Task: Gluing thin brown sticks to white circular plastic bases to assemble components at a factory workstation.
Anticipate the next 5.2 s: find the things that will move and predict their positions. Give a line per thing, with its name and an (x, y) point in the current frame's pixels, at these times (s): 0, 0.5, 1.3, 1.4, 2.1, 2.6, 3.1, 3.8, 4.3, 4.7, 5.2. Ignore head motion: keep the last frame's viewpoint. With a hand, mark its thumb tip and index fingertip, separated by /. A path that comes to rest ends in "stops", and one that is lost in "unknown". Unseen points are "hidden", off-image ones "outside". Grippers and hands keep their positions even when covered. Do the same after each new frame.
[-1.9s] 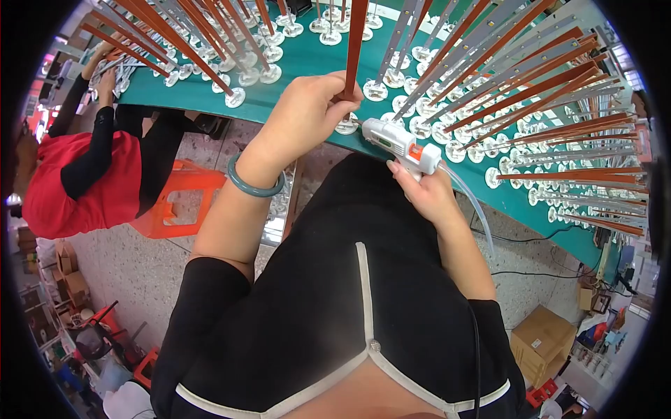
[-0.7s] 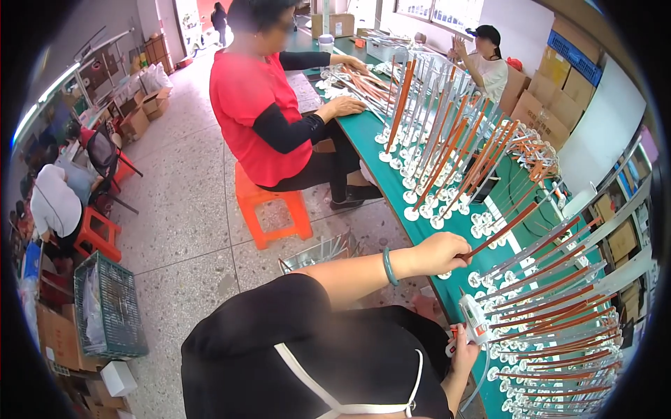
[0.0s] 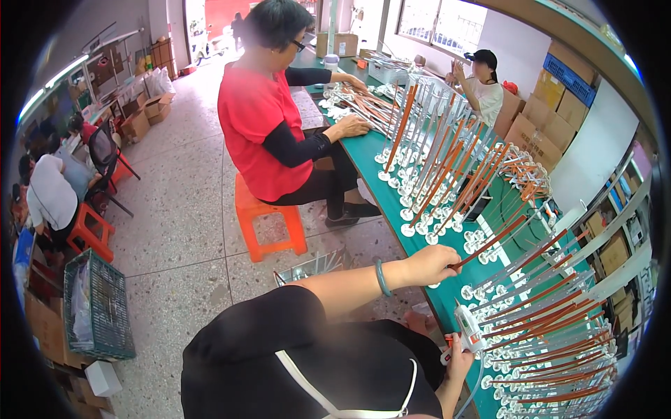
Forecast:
white hot glue gun: (469, 329) (469, 328) (469, 328) (468, 329) (466, 335) (462, 343) (462, 343) (463, 344) (462, 349) (463, 348) (470, 345)
brown stick on white round base: (491, 241) (489, 240) (491, 243) (490, 244) (496, 223) (518, 245) stops
brown stick on white round base: hidden hidden hidden hidden hidden hidden hidden hidden (496, 213) (492, 211) (493, 256)
left hand: (454, 275)/(455, 271) (455, 271)/(457, 268) (454, 274)/(455, 271) (454, 273)/(455, 270) (468, 249)/(470, 247) (491, 264)/(493, 261) (487, 267)/(490, 265) (462, 271)/(484, 261) (479, 243)/(474, 233) (471, 246)/(468, 242) (462, 291)/(461, 286)
right hand: (456, 335)/(455, 332) (458, 335)/(454, 333) (457, 334)/(456, 332) (457, 334)/(456, 332) (450, 342)/(449, 340) (447, 349)/(449, 342) (448, 350)/(450, 341) (449, 350)/(451, 342) (446, 355)/(450, 345) (445, 356)/(445, 349) (455, 353)/(455, 348)

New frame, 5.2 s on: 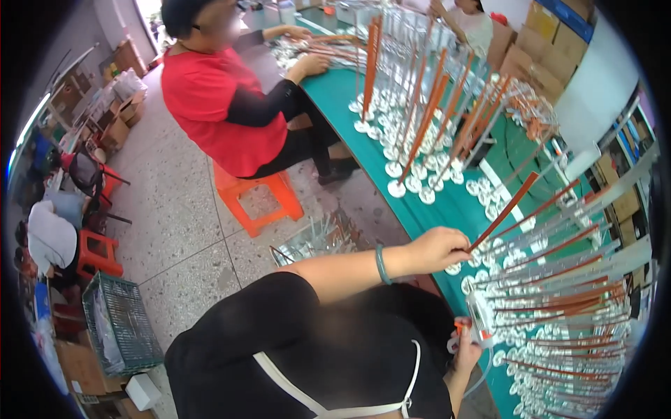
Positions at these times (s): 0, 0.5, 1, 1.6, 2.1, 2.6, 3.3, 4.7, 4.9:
white hot glue gun: (480, 316) (463, 303) (464, 301) (463, 300) (468, 306) (469, 308) (461, 298) (477, 325) (482, 328)
brown stick on white round base: (501, 217) (505, 231) (500, 237) (497, 237) (489, 226) (492, 230) (497, 233) (498, 218) (519, 232)
left hand: (467, 258)/(465, 252) (465, 260)/(463, 254) (462, 259)/(465, 254) (463, 259)/(464, 253) (463, 256)/(463, 254) (460, 253)/(466, 254) (461, 255)/(466, 255) (464, 247)/(470, 247) (475, 256)/(480, 255)
right hand: (463, 326)/(464, 319) (452, 310)/(452, 307) (450, 309)/(452, 305) (451, 306)/(452, 305) (454, 314)/(454, 308) (455, 317)/(458, 308) (450, 306)/(452, 302) (461, 331)/(463, 320) (466, 337)/(467, 326)

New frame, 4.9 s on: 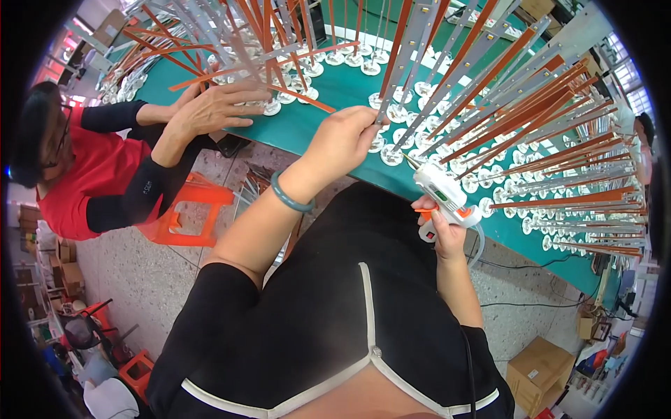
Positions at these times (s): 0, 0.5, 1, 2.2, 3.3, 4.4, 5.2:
brown stick on white round base: (401, 68) (412, 56) stops
tangled bunch of brown and silver sticks on bases: (257, 52) (257, 52) (257, 52) (272, 38) (279, 51) (288, 32) (280, 45)
left hand: (376, 126)/(382, 120) (331, 120)/(323, 109) (315, 75)/(287, 60) (309, 32)/(300, 24) (334, 98)/(334, 65) (320, 42)/(316, 37) (344, 46)/(338, 32)

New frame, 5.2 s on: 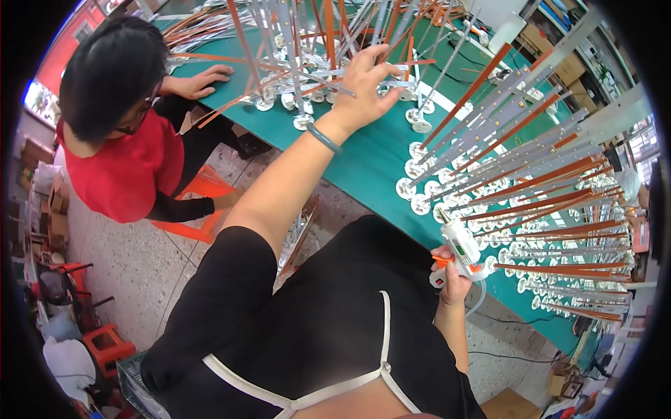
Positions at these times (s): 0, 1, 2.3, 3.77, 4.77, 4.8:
tangled bunch of brown and silver sticks on bases: (341, 71) (318, 63) (311, 64) (305, 73) (303, 67) (303, 66)
left hand: (399, 89)/(398, 74) (304, 147)/(296, 137) (298, 57)/(266, 51) (297, 110)/(252, 81) (303, 80)/(257, 59) (303, 76)/(258, 55)

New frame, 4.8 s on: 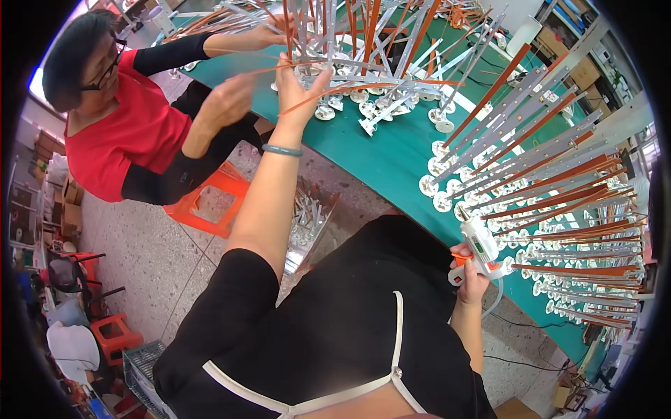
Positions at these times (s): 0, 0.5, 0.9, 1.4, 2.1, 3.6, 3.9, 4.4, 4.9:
white hot glue gun: (481, 244) (480, 246) (480, 246) (480, 248) (478, 249) (510, 331) (530, 377) (541, 392) (542, 372)
tangled bunch of brown and silver sticks on bases: (330, 65) (340, 48) (345, 47) (356, 44) (361, 50) (404, 74) stops
left hand: (331, 74)/(285, 53) (333, 60)/(300, 40) (336, 54)/(307, 30) (350, 32)/(340, 11) (340, 50)/(321, 24) (458, 348)/(472, 335) (454, 342)/(471, 330) (394, 180)/(395, 179) (386, 175)/(391, 170)
right hand: (466, 259)/(463, 249) (465, 262)/(462, 251) (465, 261)/(462, 250) (464, 262)/(462, 251) (463, 263)/(462, 250) (477, 335)/(494, 311) (514, 380)/(525, 363) (535, 398)/(543, 383) (532, 383)/(537, 363)

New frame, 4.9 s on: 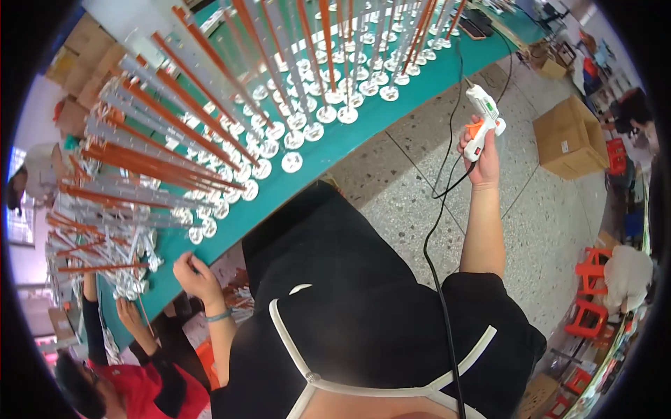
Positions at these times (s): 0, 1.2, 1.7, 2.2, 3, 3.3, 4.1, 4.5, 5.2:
white hot glue gun: (484, 113) (543, 65) (579, 66) (544, 40) (522, 30) stops
small bundle of sticks on white bases: hidden (439, 12) (439, 12) (439, 12) (439, 12) (439, 12) (437, 14) (429, 9) outside
left hand: (192, 257)/(189, 253) (189, 269)/(184, 266) (238, 168)/(234, 165) (368, 193)/(359, 195) (461, 94)/(455, 90) (461, 92)/(457, 88) (462, 47)/(420, 34) (442, 31)/(404, 18) (423, 17)/(407, 12)
right hand: (496, 129)/(471, 116) (545, 84)/(532, 72) (585, 76)/(574, 79) (549, 41)/(549, 51) (482, 40)/(476, 35) (455, 47)/(449, 40) (451, 21)/outside (449, 20)/(407, 0) (425, 15)/outside

